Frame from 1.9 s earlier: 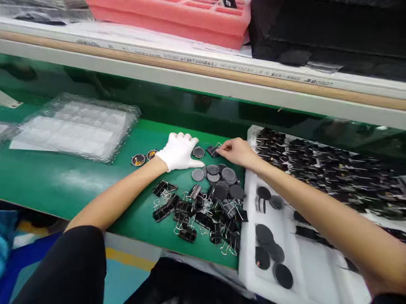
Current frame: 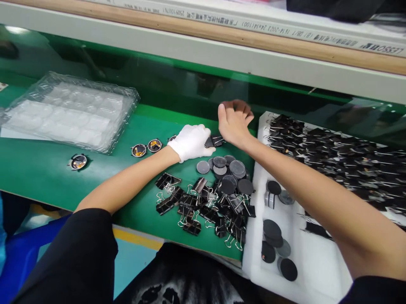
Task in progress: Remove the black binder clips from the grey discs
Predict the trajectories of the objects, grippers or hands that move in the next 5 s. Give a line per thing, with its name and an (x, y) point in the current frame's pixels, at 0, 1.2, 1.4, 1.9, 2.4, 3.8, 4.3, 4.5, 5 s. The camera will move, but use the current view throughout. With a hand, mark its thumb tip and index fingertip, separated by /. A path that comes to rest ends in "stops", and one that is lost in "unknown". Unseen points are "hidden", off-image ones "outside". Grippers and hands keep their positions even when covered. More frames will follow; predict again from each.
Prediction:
round watch part capped with grey disc: (209, 142) (205, 139) (206, 139) (211, 140) (211, 141) outside (343, 251) (342, 257) hidden
black binder clip: (217, 141) (199, 137) (199, 137) (204, 138) (204, 138) (389, 278) (325, 245) (326, 251) hidden
black binder clip: hidden (216, 143) (215, 144) (219, 144) (217, 144) outside (358, 257) (357, 263) hidden
left hand: (213, 147)/(203, 138) (203, 146)/(195, 135) (203, 146)/(194, 135) (208, 148)/(200, 135) (207, 147)/(205, 133) (243, 166)/(249, 148) (224, 154)/(230, 140) (181, 129)/(187, 118) (181, 151)/(178, 133)
right hand: (221, 105)/(219, 107) (220, 119)/(213, 110) (214, 110)/(216, 111) (230, 111)/(223, 114) (229, 111)/(224, 115) outside (350, 256)/(347, 247) (360, 268)/(371, 244) (268, 224)/(273, 216)

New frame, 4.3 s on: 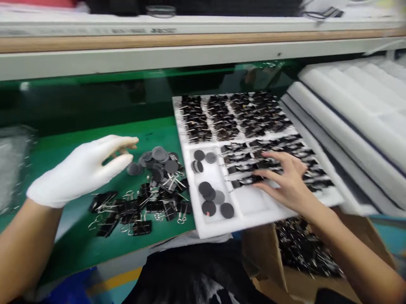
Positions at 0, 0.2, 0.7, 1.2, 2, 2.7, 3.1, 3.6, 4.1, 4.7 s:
round watch part capped with grey disc: (252, 179) (244, 184) hidden hidden hidden hidden hidden hidden hidden hidden
black binder clip: (244, 182) (236, 186) hidden hidden hidden hidden hidden hidden hidden hidden
black binder clip: (259, 177) (250, 183) hidden hidden hidden hidden hidden hidden hidden hidden
round watch part with orange circuit: hidden (91, 162) (100, 162) (133, 152) (133, 153) (130, 152) (130, 151) (130, 151) (131, 150) (134, 147)
grey disc: hidden hidden hidden (207, 191) (135, 152) (128, 151) (128, 151) (128, 151) (129, 149) (132, 147)
black binder clip: (108, 201) (108, 201) (108, 201) (108, 201) (108, 201) (111, 197) (129, 126) (138, 147) (141, 147) (142, 146)
left hand: (125, 156)/(133, 141) (69, 153)/(82, 139) (108, 170)/(99, 154) (138, 156)/(137, 141) (138, 160)/(133, 136) (133, 156)/(129, 143) (134, 155)/(129, 145) (134, 156)/(129, 146) (133, 154)/(129, 146) (137, 153)/(134, 141)
right hand: (255, 180)/(253, 175) (255, 185)/(247, 166) (193, 191)/(201, 182) (208, 197)/(204, 187) (133, 152)/(134, 146) (115, 196)/(117, 197) (127, 128)/(128, 126) (125, 134)/(129, 132) (127, 121)/(133, 120) (129, 119)/(135, 119)

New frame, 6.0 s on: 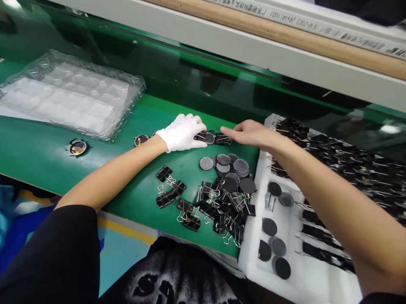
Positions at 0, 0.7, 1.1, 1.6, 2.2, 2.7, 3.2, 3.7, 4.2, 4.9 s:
round watch part with orange circuit: (209, 139) (214, 137) (216, 136) (234, 149) (370, 288) (350, 286) hidden hidden hidden hidden
grey disc: (209, 138) (214, 136) (216, 135) (234, 148) (371, 287) (351, 285) hidden hidden hidden hidden
black binder clip: (201, 136) (205, 135) (208, 133) (224, 144) (342, 275) (333, 276) hidden hidden hidden hidden
black binder clip: (221, 139) (222, 139) (223, 138) (248, 152) (400, 302) (371, 295) hidden hidden hidden hidden
round watch part with orange circuit: (157, 136) (157, 136) (157, 136) (157, 136) hidden hidden hidden hidden (193, 142) (198, 141)
grey disc: (207, 163) (207, 163) (207, 163) (207, 163) (207, 163) (207, 163) (207, 163) (206, 159) (205, 138) (198, 141)
left hand: (205, 144)/(203, 132) (207, 143)/(208, 131) (211, 140)/(212, 125) (218, 116)/(217, 140) (227, 129)/(230, 138) (210, 119)/(208, 122) (172, 146)/(173, 135) (184, 142)/(183, 127) (195, 154)/(196, 125) (199, 153)/(199, 132)
right hand: (221, 130)/(229, 138) (232, 106)/(227, 110) (233, 100)/(225, 109) (242, 153)/(240, 153) (362, 290)/(343, 273) unknown

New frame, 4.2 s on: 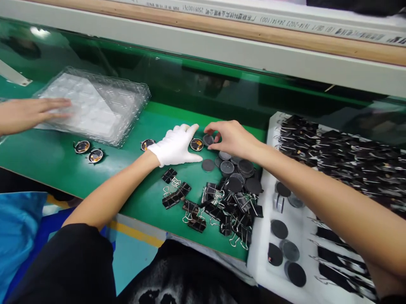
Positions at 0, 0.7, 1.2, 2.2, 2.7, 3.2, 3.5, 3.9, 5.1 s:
round watch part with orange circuit: (197, 144) (201, 143) (196, 142) (197, 145) (204, 145) (205, 146) (205, 145) hidden (201, 140)
grey disc: (208, 139) (201, 142) (196, 141) (197, 144) (204, 144) (205, 145) (205, 144) hidden (201, 139)
black binder clip: (169, 176) (169, 176) (170, 177) (211, 145) (213, 144) (212, 143) (213, 144) hidden (193, 139)
black binder clip: (183, 190) (183, 190) (183, 190) (183, 190) (183, 190) (183, 190) (183, 190) (183, 190) (211, 142)
left hand: (199, 155)/(198, 128) (203, 154)/(202, 134) (199, 146)/(193, 137) (200, 150)/(196, 142) (207, 151)/(202, 143) (209, 152)/(203, 142) (210, 151)/(204, 141) (199, 148)/(208, 137) (200, 147)/(194, 136)
right hand: (210, 147)/(203, 137) (211, 141)/(202, 138) (176, 174)/(171, 179) (201, 114)/(201, 115) (211, 114)/(207, 114) (213, 114)/(208, 117) (210, 114)/(207, 118) (190, 167)/(187, 165) (202, 110)/(203, 111)

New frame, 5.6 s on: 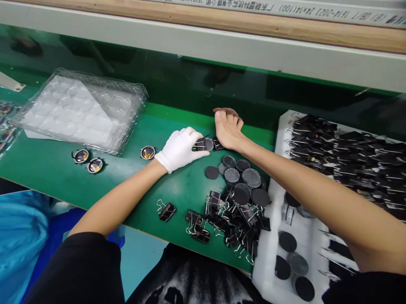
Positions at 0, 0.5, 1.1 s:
round watch part with orange circuit: (209, 144) (212, 145) (205, 135)
grey disc: (209, 144) (212, 144) (205, 134)
black binder clip: (199, 145) (204, 145) (199, 135)
black binder clip: (218, 144) (220, 143) (214, 134)
left hand: (207, 152)/(200, 139) (211, 153)/(203, 140) (201, 131)/(197, 135)

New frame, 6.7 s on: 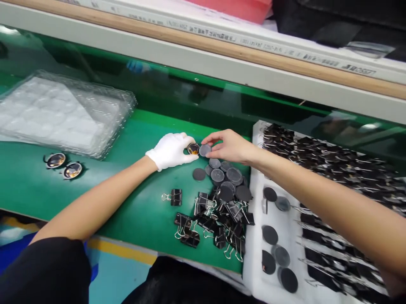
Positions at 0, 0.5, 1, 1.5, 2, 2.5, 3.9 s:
grey disc: (205, 150) (194, 149) (193, 150) (190, 141) (193, 146) (198, 147) (196, 148)
black binder clip: (176, 197) (176, 197) (169, 198) (217, 145) (209, 146) (210, 147) hidden
left hand: (197, 156)/(192, 146) (197, 156)/(201, 133) (195, 161)/(203, 140) (195, 144)/(191, 132) (198, 153)/(190, 142) (202, 154)/(196, 144) (198, 145)/(201, 137)
right hand: (207, 156)/(202, 147) (193, 151)/(204, 139) (188, 206)/(171, 210) (216, 139)/(217, 142) (208, 113)/(209, 120) (213, 118)/(211, 119) (207, 202)/(217, 203)

